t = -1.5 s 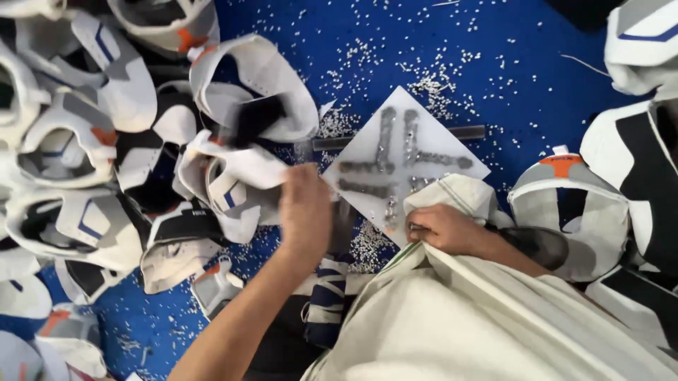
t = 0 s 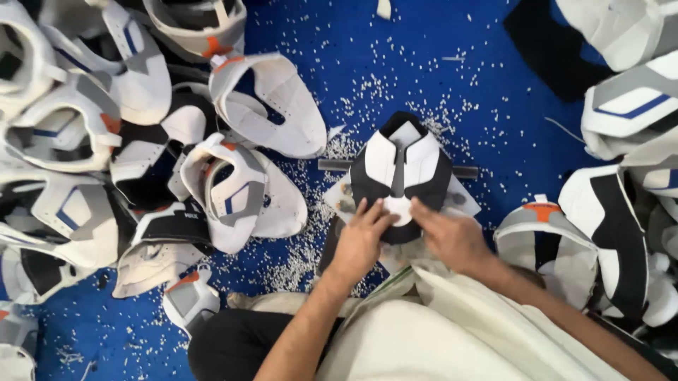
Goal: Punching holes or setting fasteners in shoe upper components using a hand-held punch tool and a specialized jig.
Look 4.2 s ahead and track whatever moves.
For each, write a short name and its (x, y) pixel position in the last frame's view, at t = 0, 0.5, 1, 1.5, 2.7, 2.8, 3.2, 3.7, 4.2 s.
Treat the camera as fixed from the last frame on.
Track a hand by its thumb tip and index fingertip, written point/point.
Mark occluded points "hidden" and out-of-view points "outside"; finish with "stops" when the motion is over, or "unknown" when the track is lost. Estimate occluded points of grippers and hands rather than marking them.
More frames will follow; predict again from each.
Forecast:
thin metal hole punch: hidden hidden (434, 173) (406, 175) (410, 167) (408, 167) (416, 159) (416, 150) (420, 137)
flat metal bar with cloth-wrapped handle: (327, 259) (327, 259) (343, 254) (328, 275) (351, 250) (307, 326) (378, 220) (384, 213) (387, 209)
left hand: (381, 237)/(397, 213) (386, 244)/(397, 217) (355, 285)/(341, 249) (334, 313)/(306, 277) (373, 291)/(346, 276) (379, 302)/(348, 289) (382, 269)/(361, 254) (384, 264)/(363, 251) (385, 262)/(363, 251)
right hand: (431, 230)/(409, 204) (424, 235)/(406, 217) (422, 175)/(418, 174) (401, 179)/(398, 181) (403, 168)/(399, 174) (402, 170)/(398, 176) (407, 163)/(404, 161) (409, 157)/(406, 156) (413, 138)/(409, 146)

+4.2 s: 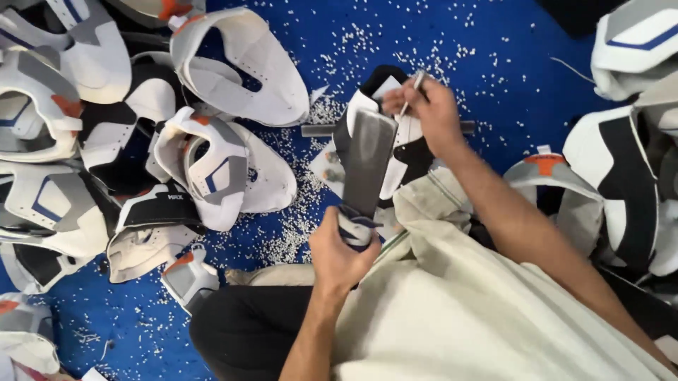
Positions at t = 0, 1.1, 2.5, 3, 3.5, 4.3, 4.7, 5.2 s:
thin metal hole punch: (411, 93) (436, 60) (370, 131) (373, 118) (376, 117) (378, 78) (425, 89) (479, 102)
flat metal bar with cloth-wrapped handle: (366, 182) (335, 190) (277, 354) (300, 316) (331, 240) (321, 190) (343, 163) (338, 254)
left hand: (378, 233)/(353, 222) (360, 233)/(338, 224) (350, 280)/(318, 272) (357, 249)/(329, 236) (360, 226)/(336, 216) (355, 229)/(329, 218) (350, 213)/(335, 209) (336, 267)/(303, 258)
right hand: (402, 95)/(399, 104) (424, 63)/(416, 69) (365, 133)/(363, 134) (366, 120)/(363, 123) (372, 116)/(365, 117) (371, 80)/(367, 86) (365, 106)/(357, 100) (469, 108)/(461, 99)

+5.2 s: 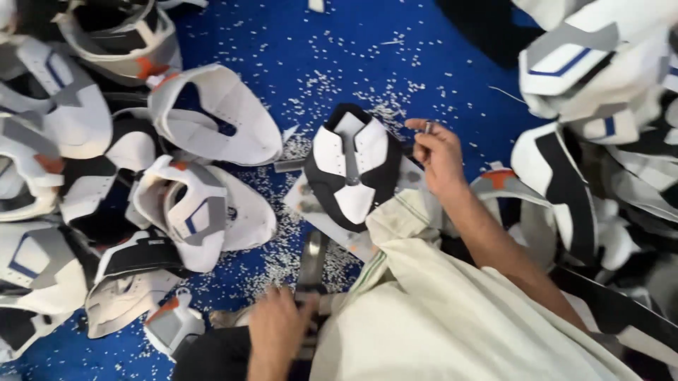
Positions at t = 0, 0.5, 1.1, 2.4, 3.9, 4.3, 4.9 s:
black and white shoe upper: (352, 165) (168, 44) hidden hidden hidden hidden hidden
white and grey shoe upper with blue stripes: (581, 58) (581, 58) (343, 224) (353, 166) (342, 165) stops
thin metal hole punch: (428, 129) (536, 106) hidden hidden hidden (356, 151) (356, 149)
flat metal bar with cloth-wrapped handle: (310, 280) (305, 278) (305, 278) (305, 278) (339, 224) (251, 355) (300, 312)
left hand: (314, 295)/(282, 290) (223, 137)/(212, 134) (306, 213)/(283, 192) (355, 232)/(362, 207) (348, 267)/(326, 256) (335, 292)/(303, 286) (338, 258)/(304, 249)
right hand: (420, 135)/(412, 128) (519, 103)/(529, 78) (401, 207)/(405, 208) (393, 217)/(369, 198) (364, 167)/(358, 166) (352, 158)/(348, 162) (352, 148)/(346, 152)

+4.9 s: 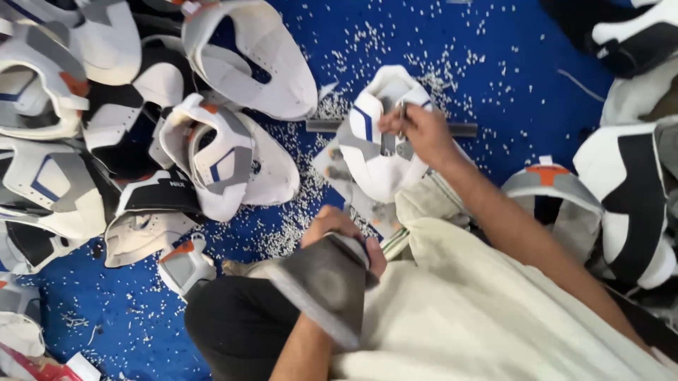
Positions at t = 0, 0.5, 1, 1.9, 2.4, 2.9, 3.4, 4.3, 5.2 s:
thin metal hole punch: (402, 119) (406, 114) (404, 101) (425, 80) (375, 129) (383, 119) (380, 118) (376, 116) (378, 89)
flat metal bar with cloth-wrapped handle: (326, 280) (346, 258) (346, 266) (349, 174) (286, 243) (333, 199) (342, 193) (321, 243) (197, 325)
left hand: (373, 233)/(340, 218) (379, 231)/(354, 221) (376, 228)/(355, 213) (368, 224)/(345, 210) (347, 272)/(309, 256) (357, 245)/(335, 235) (358, 237)/(341, 226) (357, 227)/(336, 219) (348, 245)/(305, 230)
right hand: (398, 117)/(390, 120) (401, 114)/(393, 111) (397, 104)/(392, 102) (417, 76)/(409, 88) (370, 134)/(366, 137) (377, 125)/(370, 130) (372, 145)/(360, 138) (373, 117)/(366, 117) (372, 86)/(370, 91)

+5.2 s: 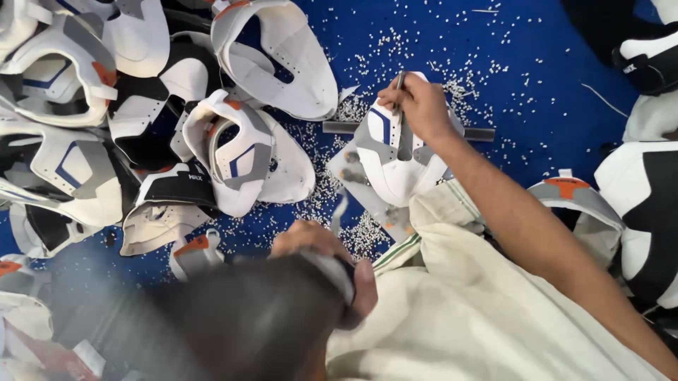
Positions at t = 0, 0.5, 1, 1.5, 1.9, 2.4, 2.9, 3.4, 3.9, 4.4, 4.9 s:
white and grey shoe upper with blue stripes: (405, 141) (405, 141) (324, 40) hidden hidden hidden hidden hidden hidden hidden hidden
black and white shoe upper: (648, 58) (648, 58) (648, 58) (648, 58) (648, 58) (401, 111) (475, 48) (429, 146) stops
thin metal hole punch: (398, 92) (472, 84) (486, 118) hidden hidden hidden hidden hidden (442, 163) (431, 148) (428, 156)
flat metal bar with cloth-wrapped handle: (244, 312) (333, 262) (367, 259) (367, 259) (367, 259) (367, 259) (367, 259) (367, 259) (367, 259) (353, 261) (386, 224)
white square punching board: (409, 168) (409, 168) (409, 168) (402, 156) (417, 158) (421, 169) stops
left hand: (366, 245)/(325, 228) (336, 280)/(310, 263) (321, 90)/(307, 78) (361, 157)/(342, 130) (375, 151)/(363, 125) (397, 157)/(368, 116) (415, 65)/(424, 27) (384, 193)/(407, 173) (405, 224)/(403, 191) (353, 279)/(332, 246) (373, 279)/(328, 233)
right hand: (392, 89)/(390, 94) (463, 82)/(451, 80) (466, 119)/(461, 109) (469, 153)/(483, 141) (549, 116)/(580, 102) (449, 184)/(440, 172) (495, 54)/(502, 27) (461, 193)/(441, 156) (446, 165)/(436, 156) (423, 146)/(423, 148) (420, 159)/(414, 152)

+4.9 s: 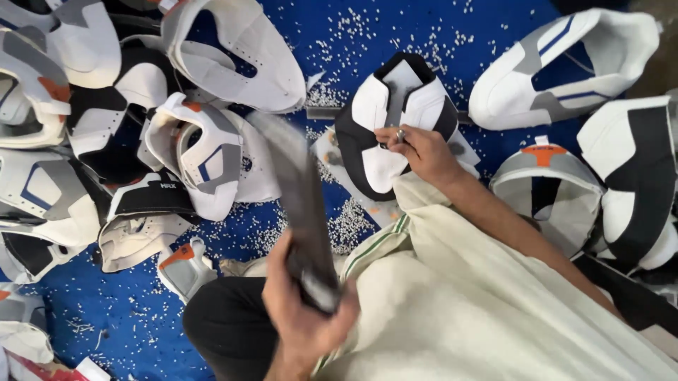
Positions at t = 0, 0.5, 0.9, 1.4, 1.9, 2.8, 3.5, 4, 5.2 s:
thin metal hole punch: (400, 138) (419, 109) (406, 120) (411, 105) (416, 99) (441, 74) (446, 60) (374, 117) (384, 92)
flat metal bar with cloth-wrapped handle: (302, 217) (351, 192) (313, 311) (351, 244) (377, 210) (381, 171) (351, 170) (209, 336) (305, 185)
left hand: (348, 269)/(297, 227) (364, 238)/(342, 230) (374, 271)/(339, 260) (380, 236)/(356, 228) (382, 230)/(357, 214) (375, 222)/(354, 211) (364, 224)/(343, 215) (348, 283)/(313, 274) (356, 234)/(330, 219)
right hand: (393, 141)/(386, 135) (412, 107)/(409, 120) (399, 120)/(396, 125) (406, 103)/(401, 110) (410, 95)/(406, 100) (432, 76)/(425, 78) (439, 58)/(429, 71) (370, 125)/(366, 126) (381, 94)/(374, 98)

